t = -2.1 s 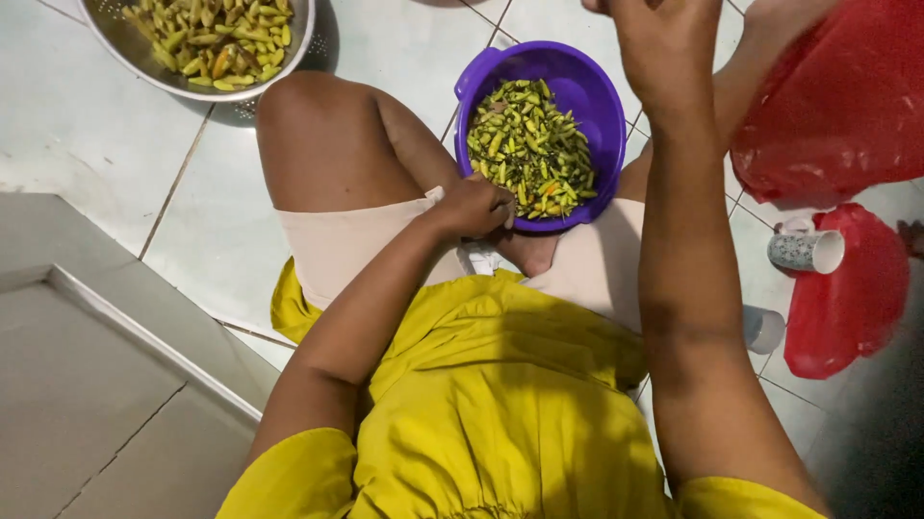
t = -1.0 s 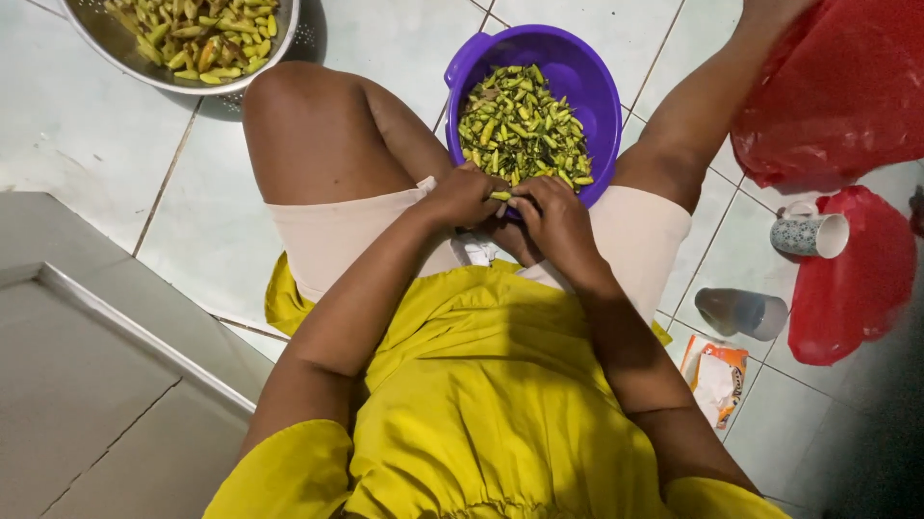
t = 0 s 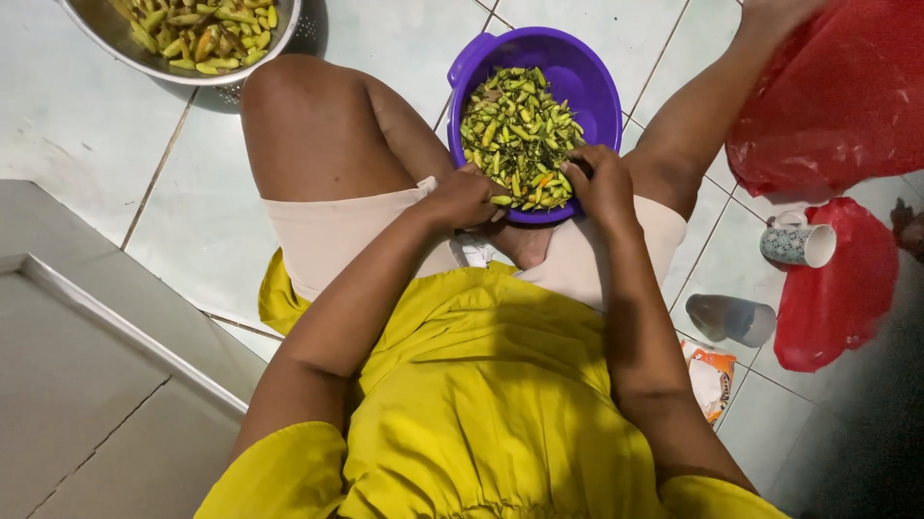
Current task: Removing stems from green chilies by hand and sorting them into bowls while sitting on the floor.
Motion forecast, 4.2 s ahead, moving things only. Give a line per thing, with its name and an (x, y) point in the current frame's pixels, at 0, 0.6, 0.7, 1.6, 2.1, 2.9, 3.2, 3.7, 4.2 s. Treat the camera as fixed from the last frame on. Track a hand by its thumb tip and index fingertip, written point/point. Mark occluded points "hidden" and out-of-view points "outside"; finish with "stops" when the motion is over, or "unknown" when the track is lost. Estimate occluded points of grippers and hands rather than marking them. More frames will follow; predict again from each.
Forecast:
right hand: (562, 169)/(568, 155) (554, 180)/(561, 165) (550, 186)/(555, 171) (557, 161)/(566, 142) (542, 177)/(542, 154) (512, 190)/(511, 186) (501, 199)/(505, 194) (544, 139)/(543, 120) (523, 151)/(526, 134)

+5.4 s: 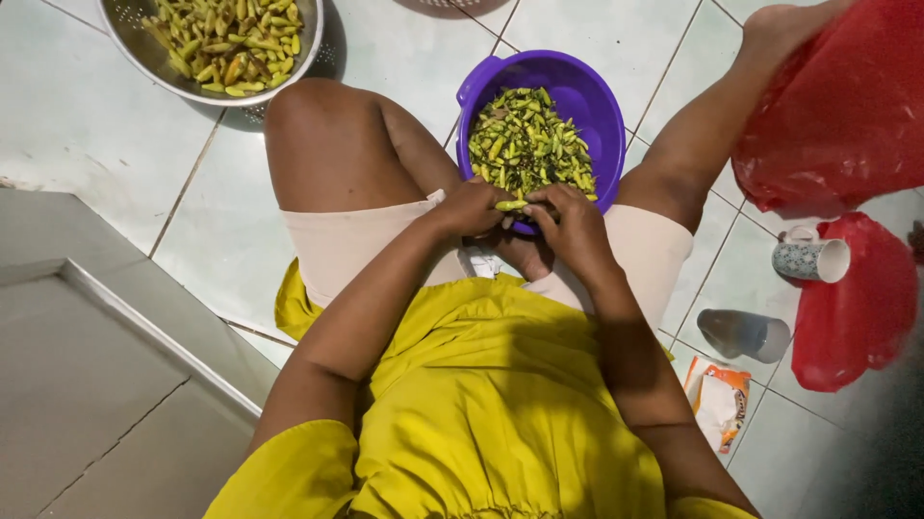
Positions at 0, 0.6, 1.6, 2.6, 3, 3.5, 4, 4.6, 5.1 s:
small bunch of green chilies: (510, 205) (501, 215) (508, 211) (523, 175) hidden hidden hidden hidden hidden
small bunch of green chilies: hidden hidden hidden hidden hidden hidden hidden (562, 167) (503, 201)
left hand: (501, 218)/(512, 218) (495, 226)/(508, 217) (502, 224)/(510, 222) (508, 219)/(505, 220) (511, 216)/(515, 213) (510, 214)/(516, 210) (510, 213)/(515, 209) (509, 213)/(514, 210) (503, 219)/(487, 219)
right hand: (532, 213)/(531, 202) (518, 219)/(522, 211) (524, 165)/(525, 141) (527, 172)/(524, 154) (589, 26)/(596, 13) (568, 145)/(562, 122) (551, 160)/(558, 135) (556, 172)/(553, 152) (510, 209)/(513, 195)

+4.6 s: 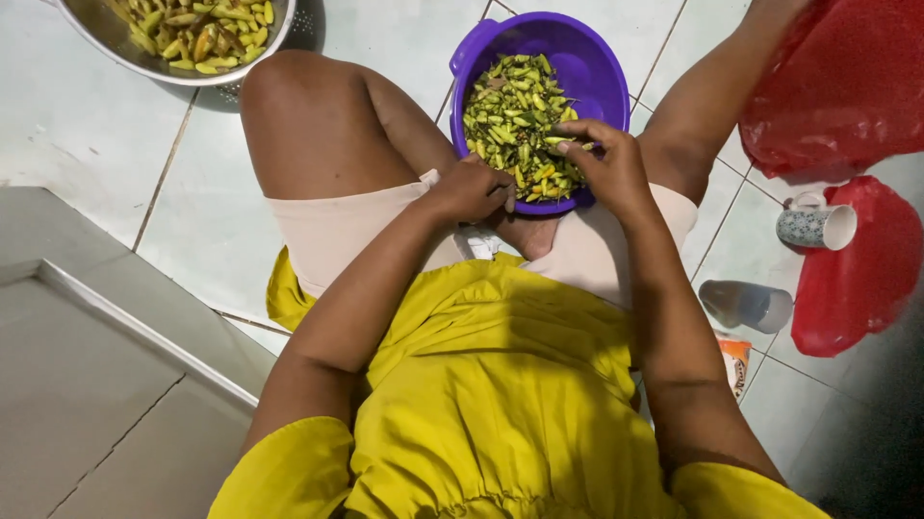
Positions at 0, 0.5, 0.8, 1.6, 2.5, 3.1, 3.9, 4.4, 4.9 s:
small bunch of green chilies: (563, 147) (502, 184) stops
left hand: (508, 196)/(513, 192) (502, 201)/(485, 201) (504, 204)/(492, 207) (505, 200)/(505, 206) (496, 206)/(496, 201) (499, 203)/(502, 203) (501, 206)/(506, 201) (499, 201)/(500, 198) (496, 205)/(497, 199)
right hand: (557, 152)/(554, 131) (509, 192)/(512, 178) (513, 198)/(514, 189) (515, 141)/(516, 128) (507, 198)/(505, 194) (522, 190)/(521, 179) (561, 141)/(565, 119) (528, 189)/(527, 176) (522, 195)/(521, 184)

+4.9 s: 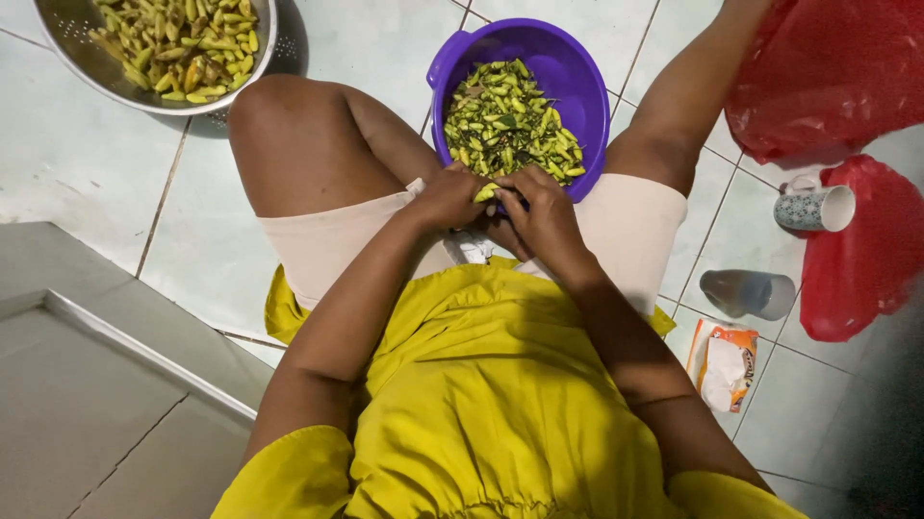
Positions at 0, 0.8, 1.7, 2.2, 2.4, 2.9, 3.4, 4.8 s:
right hand: (503, 197)/(501, 186) (498, 199)/(503, 190) (513, 194)/(511, 190) (516, 190)/(520, 183) (559, 151)/(560, 153) (560, 136)/(563, 128) (507, 198)/(505, 182) (557, 145)/(559, 121)

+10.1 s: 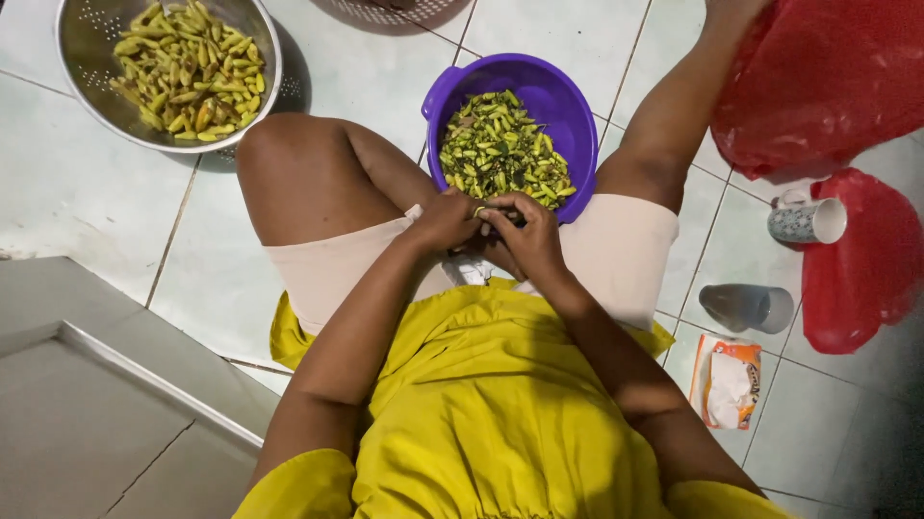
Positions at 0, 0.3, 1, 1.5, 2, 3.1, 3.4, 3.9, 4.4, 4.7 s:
left hand: (482, 226)/(476, 229) (480, 230)/(478, 227) (480, 229)/(489, 220) stops
right hand: (483, 214)/(488, 204) (478, 223)/(483, 217) (525, 137)/(527, 132) (515, 154)/(518, 139) (534, 180)/(530, 163) (494, 221)/(494, 213) (499, 218)/(491, 220) (516, 176)/(516, 165) (523, 177)/(523, 164) (518, 187)/(518, 175)

